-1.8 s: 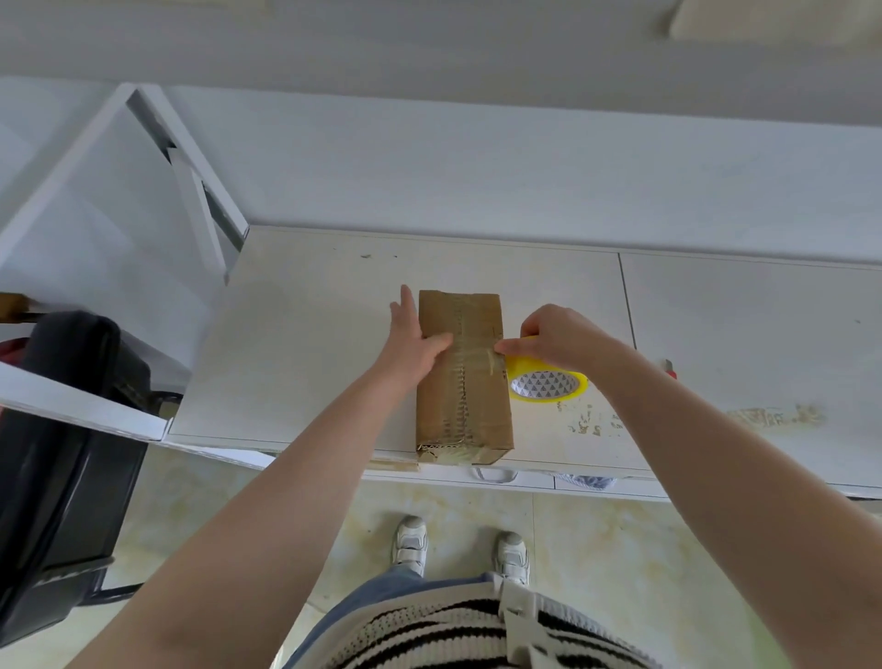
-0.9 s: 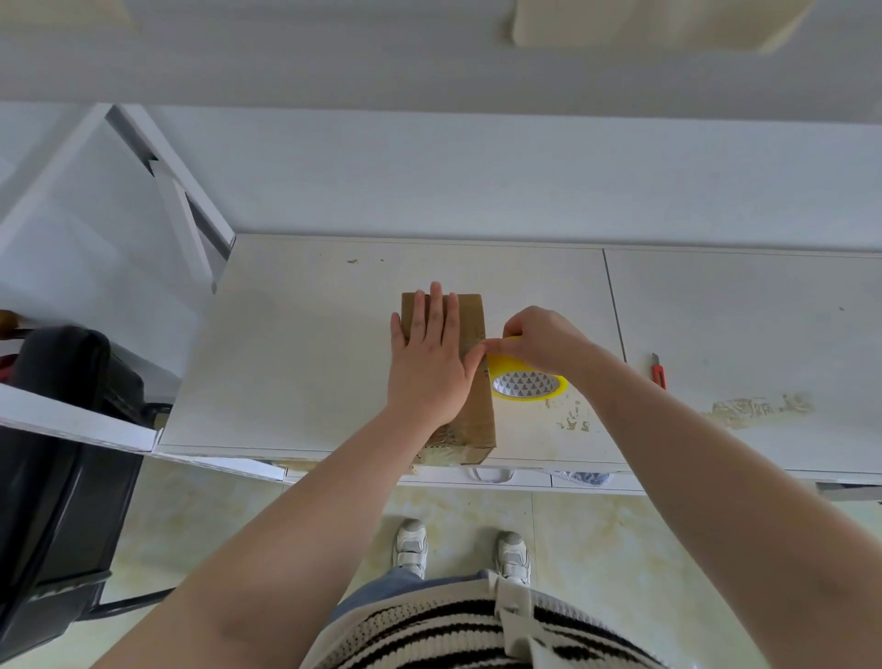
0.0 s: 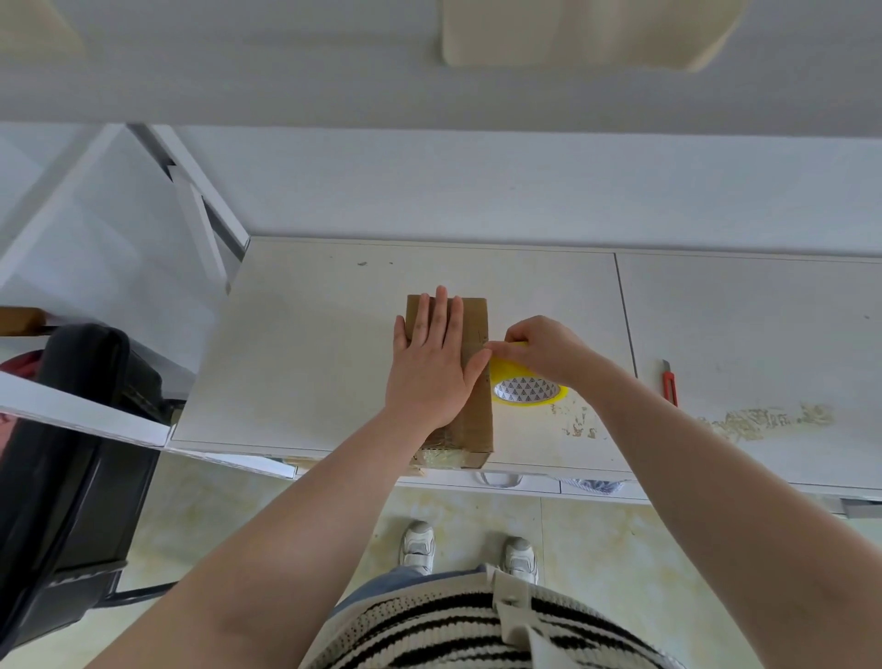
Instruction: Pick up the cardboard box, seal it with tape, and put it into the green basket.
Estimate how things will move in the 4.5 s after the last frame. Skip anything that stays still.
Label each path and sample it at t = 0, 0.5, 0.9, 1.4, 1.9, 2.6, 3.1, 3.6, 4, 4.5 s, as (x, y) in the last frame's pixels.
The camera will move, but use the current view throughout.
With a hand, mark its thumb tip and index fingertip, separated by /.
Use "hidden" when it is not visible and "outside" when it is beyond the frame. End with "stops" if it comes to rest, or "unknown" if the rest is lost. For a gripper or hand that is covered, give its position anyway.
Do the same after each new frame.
brown cardboard box: (449, 381) (450, 382) (450, 382) (452, 382) (450, 381) (463, 367) stops
red utility knife: (670, 390) (670, 390) (670, 390) (670, 390) (670, 390) (670, 390) (670, 390) (675, 412) (555, 346) (574, 394)
left hand: (484, 344)/(452, 295) (487, 349)/(453, 296) (489, 348)/(455, 296) (483, 347)/(454, 295) (486, 351)/(454, 292) (497, 339)/(465, 282) stops
right hand: (486, 342)/(514, 364) (498, 339)/(509, 353) (497, 339)/(510, 346) (498, 349)/(532, 362) (501, 356)/(533, 373) (509, 343)/(542, 367) (565, 332)/(582, 339) (678, 417)/(673, 420) (533, 329)/(532, 329) (530, 367)/(535, 380)

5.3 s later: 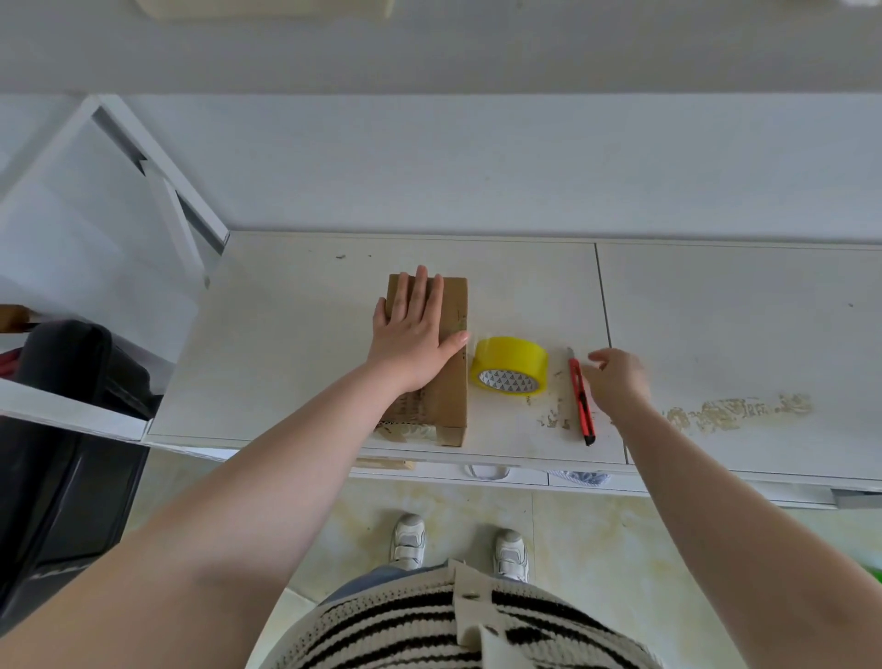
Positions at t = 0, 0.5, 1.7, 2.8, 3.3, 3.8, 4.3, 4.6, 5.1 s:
yellow tape roll: (509, 367) (512, 371) (521, 364) (526, 379) (537, 364) (553, 378) (543, 381) stops
left hand: (463, 328)/(435, 274) (464, 326)/(435, 274) (520, 313)/(508, 315) (538, 333)/(532, 335) (538, 320)/(526, 322) (436, 319)/(379, 283) (402, 348)/(403, 335) (451, 321)/(428, 273) (453, 327)/(435, 280)
right hand: (585, 365)/(585, 360) (487, 345)/(488, 346) (536, 326)/(538, 299) (543, 323)/(536, 338) (549, 324)/(572, 318) (513, 374)/(512, 368) (453, 355)/(455, 349) (465, 352)/(459, 350) (469, 353)/(459, 351)

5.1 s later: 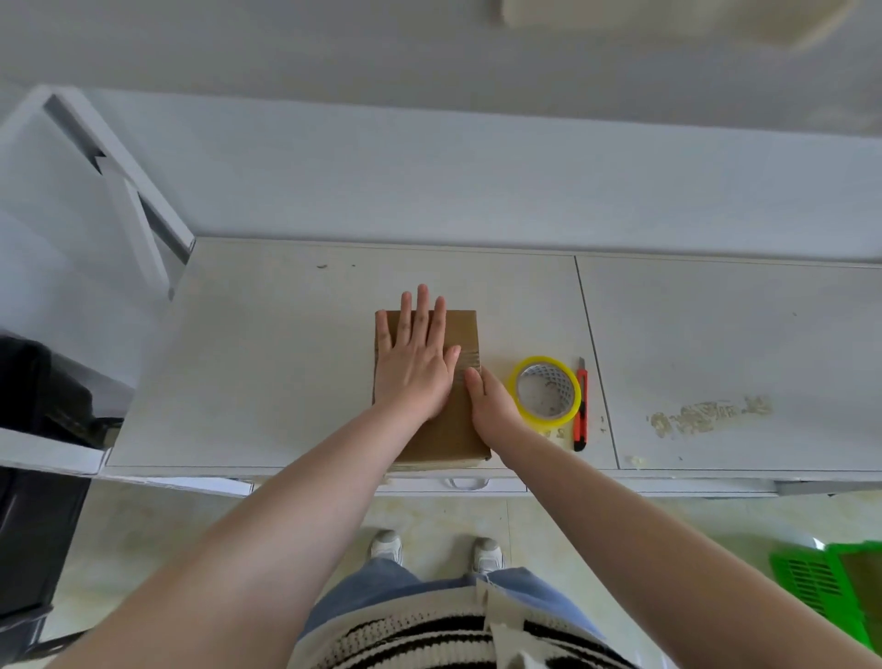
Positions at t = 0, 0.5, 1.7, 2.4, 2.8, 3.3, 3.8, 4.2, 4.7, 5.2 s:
brown cardboard box: (431, 386) (432, 388) (432, 388) (432, 388) (432, 388) (431, 387) (433, 385) (431, 384) (429, 384) (452, 383)
yellow tape roll: (544, 392) (542, 392) (437, 330) (482, 345) (485, 350) (485, 352) (541, 344) (533, 372) (532, 377) (501, 348)
left hand: (453, 340)/(434, 293) (451, 344)/(449, 313) (387, 292)/(384, 309) (327, 354)/(309, 343) (359, 365)/(347, 360) (370, 342)/(372, 376) (373, 339)/(372, 368) (381, 342)/(367, 376) (420, 339)/(382, 378) (395, 347)/(363, 361)
right hand: (471, 366)/(458, 364) (528, 418)/(530, 396) (420, 283)/(448, 298) (439, 314)/(471, 325) (440, 319)/(471, 323) (444, 317)/(472, 321) (491, 326)/(528, 328) (480, 342)/(529, 355) (470, 352)/(518, 364) (450, 326)/(487, 322)

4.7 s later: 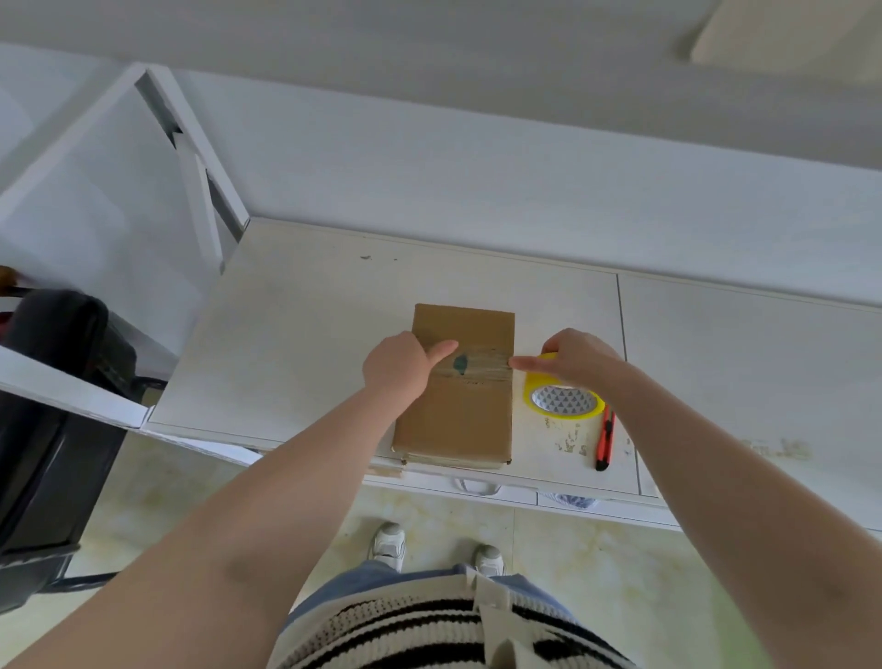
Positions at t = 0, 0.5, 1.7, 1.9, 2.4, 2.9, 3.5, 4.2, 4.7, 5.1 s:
brown cardboard box: (459, 383) (479, 386) (459, 389) (459, 390) (452, 390) (443, 390) (414, 394) (423, 397) (474, 391) (460, 388)
yellow tape roll: (564, 389) (540, 356) (551, 365) (544, 377) (531, 359) (515, 356) (459, 364) (519, 410) (570, 367) (527, 355)
left hand: (455, 338)/(414, 372) (430, 343)/(396, 353) (418, 329)/(427, 354) (447, 327)/(434, 366) (440, 340)/(437, 357) (448, 322)/(405, 307) (390, 332)/(406, 366) (410, 342)/(412, 369) (444, 351)/(455, 385) (408, 354)/(381, 339)
right hand: (504, 357)/(550, 375) (489, 329)/(527, 329) (489, 338)/(544, 344) (490, 347)/(544, 356) (487, 321)/(518, 344) (473, 312)/(523, 327) (398, 323)/(450, 339) (480, 372)/(506, 392) (510, 337)/(562, 346) (486, 309)/(509, 327)

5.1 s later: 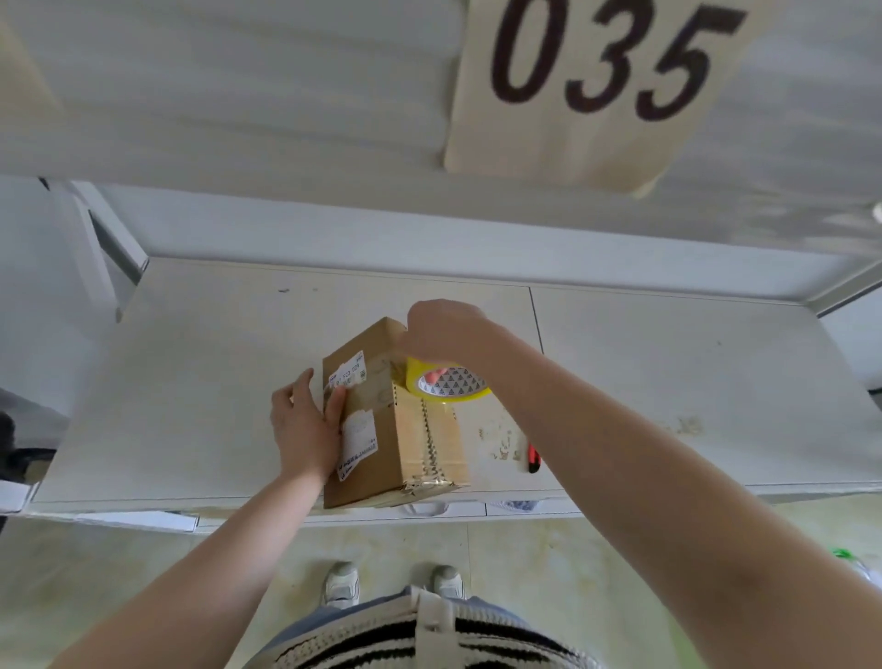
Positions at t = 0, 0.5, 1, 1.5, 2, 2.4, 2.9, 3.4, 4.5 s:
brown cardboard box: (391, 414) (375, 423) (356, 427) (360, 427) (365, 427) (363, 427) (365, 426) (375, 423) (416, 421)
yellow tape roll: (449, 374) (418, 377) (388, 383) (430, 382) (475, 415) (457, 424) (438, 422) (454, 398) (487, 403)
left hand: (335, 386)/(306, 374) (363, 346)/(350, 366) (328, 341)/(338, 369) (329, 358)/(343, 374) (335, 362)/(355, 381) (367, 373)/(359, 387) (422, 394)/(331, 325) (396, 371)/(314, 335) (438, 371)/(367, 327)
right hand: (406, 334)/(429, 349) (366, 334)/(420, 343) (322, 350)/(375, 357) (366, 350)/(422, 352) (417, 382)/(470, 389) (411, 387)/(449, 408) (422, 392)/(439, 416) (424, 350)/(468, 371) (457, 384)/(483, 398)

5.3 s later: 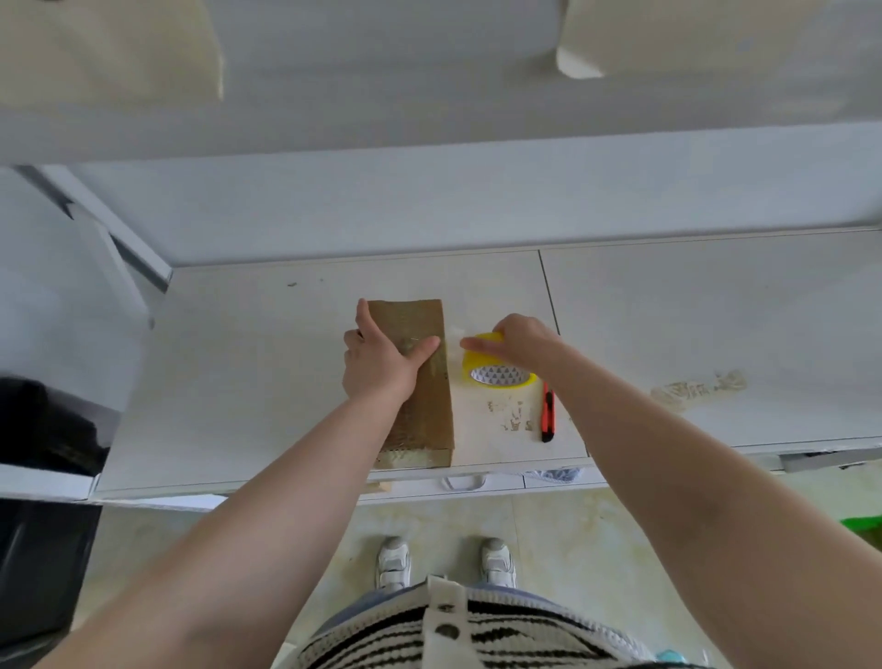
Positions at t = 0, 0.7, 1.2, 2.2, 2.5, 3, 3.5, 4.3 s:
yellow tape roll: (499, 363) (481, 360) (481, 360) (481, 360) (481, 360) (485, 365) (517, 386) (505, 369)
red utility knife: (547, 404) (547, 404) (545, 343) (510, 351) (545, 383) (551, 403) (551, 403) hidden
left hand: (432, 333)/(357, 299) (433, 335)/(358, 299) (431, 333)/(354, 299) (433, 333)/(356, 298) (433, 333)/(356, 298) (434, 335)/(356, 298) (423, 317)/(376, 290) (492, 340)/(480, 347)
right hand: (459, 341)/(500, 355) (526, 346)/(546, 349) (536, 327)/(540, 342) (490, 324)/(491, 350) (550, 368)/(537, 379) (465, 348)/(457, 348) (511, 356)/(507, 351) (500, 345)/(523, 316)

